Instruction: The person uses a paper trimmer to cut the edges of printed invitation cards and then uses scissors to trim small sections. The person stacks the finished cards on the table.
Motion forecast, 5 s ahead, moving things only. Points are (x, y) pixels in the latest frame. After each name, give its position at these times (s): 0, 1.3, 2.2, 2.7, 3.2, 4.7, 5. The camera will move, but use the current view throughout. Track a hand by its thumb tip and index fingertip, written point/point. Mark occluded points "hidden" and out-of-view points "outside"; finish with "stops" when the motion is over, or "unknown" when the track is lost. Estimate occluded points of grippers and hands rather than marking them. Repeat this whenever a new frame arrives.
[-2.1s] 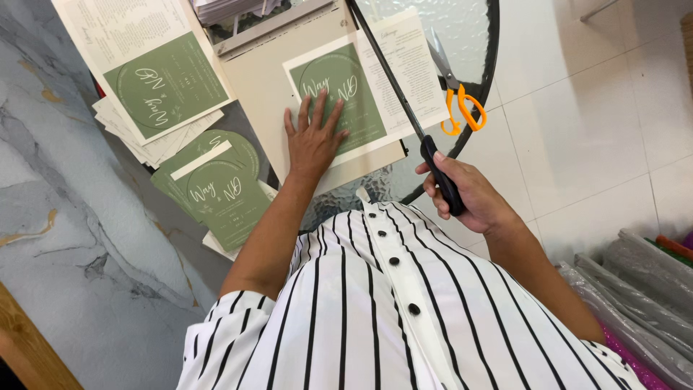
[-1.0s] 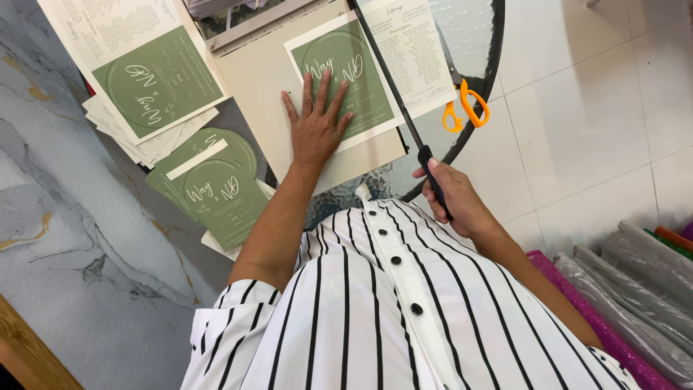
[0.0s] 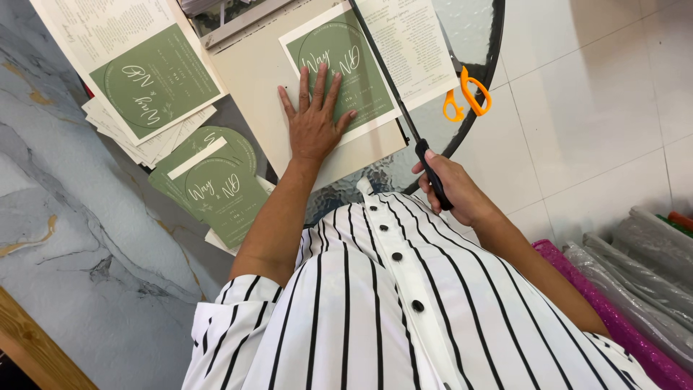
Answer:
green invitation card: (339, 74) (338, 72) (337, 73) (330, 74) (314, 110) (325, 81) (325, 79)
left hand: (357, 111)/(340, 73) (357, 110)/(339, 73) (356, 111)/(338, 74) (348, 109)/(334, 77) (328, 134)/(327, 100) (350, 101)/(341, 66) (350, 101)/(340, 66)
right hand: (428, 151)/(415, 173) (421, 150)/(417, 176) (412, 152)/(411, 173) (427, 150)/(414, 173) stops

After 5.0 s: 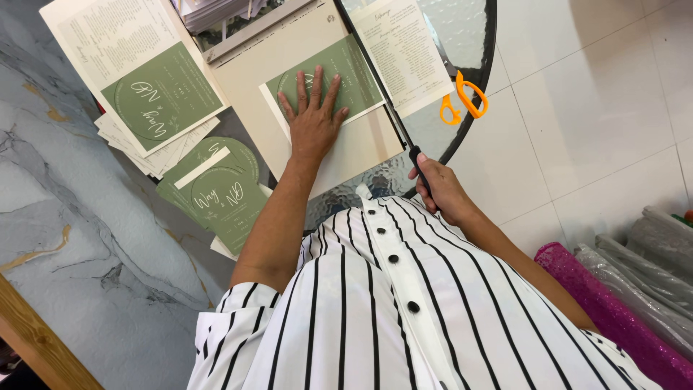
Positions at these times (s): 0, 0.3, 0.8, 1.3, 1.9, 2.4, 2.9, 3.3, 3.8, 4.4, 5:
green invitation card: (323, 89) (322, 89) (323, 87) (324, 86) (323, 87) (322, 86) (322, 87) (322, 107) (328, 96) (331, 80) (331, 80)
left hand: (347, 109)/(337, 76) (348, 109)/(337, 75) (348, 108)/(338, 75) (349, 109)/(338, 76) (349, 109)/(338, 76) (349, 109)/(337, 77) (349, 109)/(337, 76) (317, 115)/(312, 93) (342, 124)/(324, 88) (344, 110)/(326, 74) (344, 109)/(326, 73)
right hand: (422, 154)/(411, 179) (421, 153)/(410, 179) (422, 151)/(413, 178) (419, 152)/(413, 179) (417, 152)/(413, 178) (416, 152)/(412, 178) (415, 151)/(409, 176) (435, 144)/(415, 170) (430, 150)/(413, 167) stops

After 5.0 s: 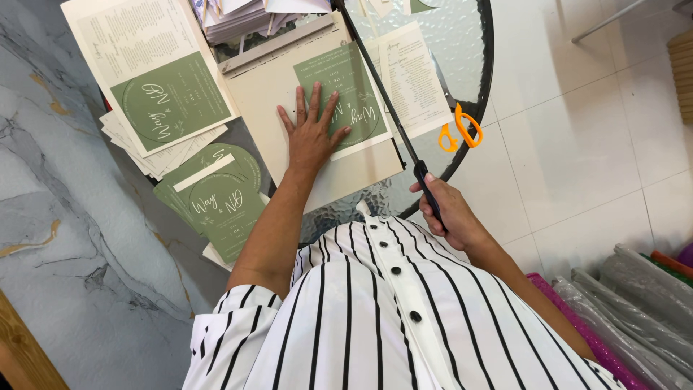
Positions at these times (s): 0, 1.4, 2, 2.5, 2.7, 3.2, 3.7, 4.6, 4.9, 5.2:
green invitation card: (341, 100) (343, 94) (343, 94) (343, 94) (343, 95) (342, 94) (342, 96) (296, 127) (301, 139) (316, 124)
left hand: (351, 128)/(337, 93) (366, 140)/(344, 103) (367, 138)/(346, 102) (366, 139)/(345, 104) (366, 140)/(346, 103) (366, 140)/(345, 104) (368, 141)/(347, 104) (306, 149)/(299, 133) (320, 162)/(305, 143) (333, 160)/(326, 130)
right hand: (429, 173)/(412, 187) (425, 171)/(410, 189) (423, 170)/(410, 192) (419, 172)/(413, 197) (418, 174)/(413, 197) (416, 174)/(411, 196) (415, 176)/(411, 195) (419, 175)/(409, 193) (417, 177)/(408, 194) (428, 133)/(421, 141)

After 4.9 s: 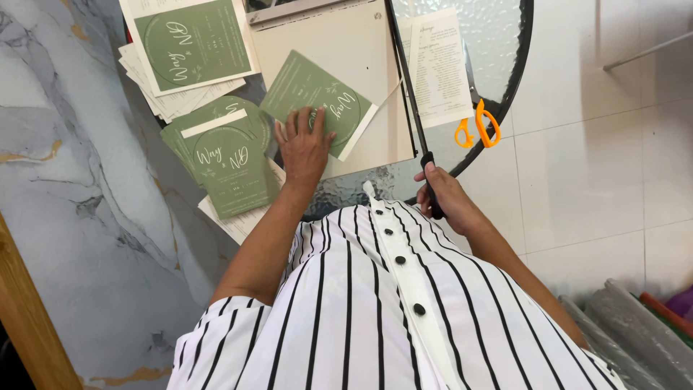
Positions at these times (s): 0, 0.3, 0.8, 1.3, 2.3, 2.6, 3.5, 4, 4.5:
green invitation card: (318, 105) (336, 93) (344, 93) (338, 105) (329, 115) (336, 119) (304, 134) (228, 163) (232, 165)
thin white paper sliver: (398, 85) (398, 85) (420, 72) hidden hidden hidden hidden hidden hidden
left hand: (333, 133)/(322, 110) (346, 134)/(345, 101) (364, 139)/(355, 102) (354, 152)/(349, 113) (297, 102)/(274, 61) (297, 108)/(294, 84) (284, 129)/(273, 121) (211, 163)/(185, 153) (226, 166)/(196, 152)
right hand: (429, 162)/(416, 179) (448, 121)/(439, 130) (412, 94)/(411, 99) (450, 44)/(452, 44) (357, 184)/(357, 194) (351, 179)/(353, 189) (366, 155)/(366, 157) (446, 108)/(475, 101) (448, 109)/(471, 104)

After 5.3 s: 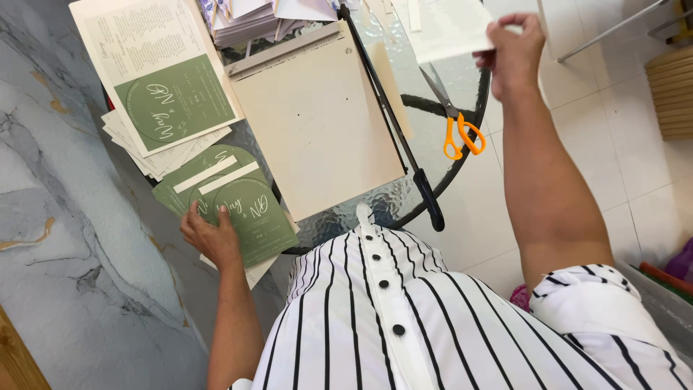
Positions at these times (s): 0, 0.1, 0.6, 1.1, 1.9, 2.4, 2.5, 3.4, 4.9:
white printed card: (449, 24) (456, 18) (348, 93) (322, 142) (318, 136) (317, 135) (317, 136) (328, 117) (336, 112)
wide cream paper strip: (391, 89) (391, 89) (391, 89) (391, 89) (392, 84) (451, 3) outside hidden hidden
left hand: (223, 209)/(196, 203) (222, 210)/(196, 204) (228, 177)/(205, 170) (323, 163)/(300, 147) (339, 163)/(325, 140) (336, 158)/(327, 140) (335, 159)/(326, 140) (346, 133)/(338, 108) (356, 129)/(349, 102)
right hand: (491, 29)/(504, 22) (500, 14)/(508, 6) (408, 99)/(410, 83) (420, 100)/(424, 98) (400, 117)/(416, 107) (455, 17)/outside outside (419, 175)/(410, 192) (423, 171)/(413, 191)

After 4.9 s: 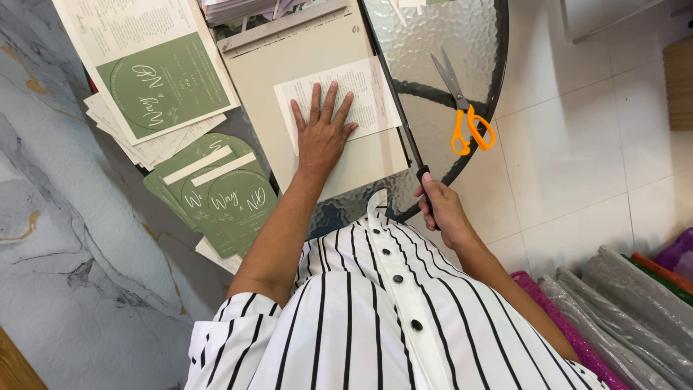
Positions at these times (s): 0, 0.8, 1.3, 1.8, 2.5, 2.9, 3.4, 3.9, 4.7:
trimmer blade arm with black handle: (406, 126) (405, 126) (401, 132) (398, 138) (398, 137) (398, 138) (398, 139) stops
right hand: (427, 174)/(416, 193) (425, 174)/(414, 194) (417, 179)/(411, 201) (411, 183)/(405, 206) (412, 184)/(405, 206) (411, 183)/(405, 205) (410, 183)/(407, 206) (407, 182)/(406, 204) (403, 182)/(403, 202)

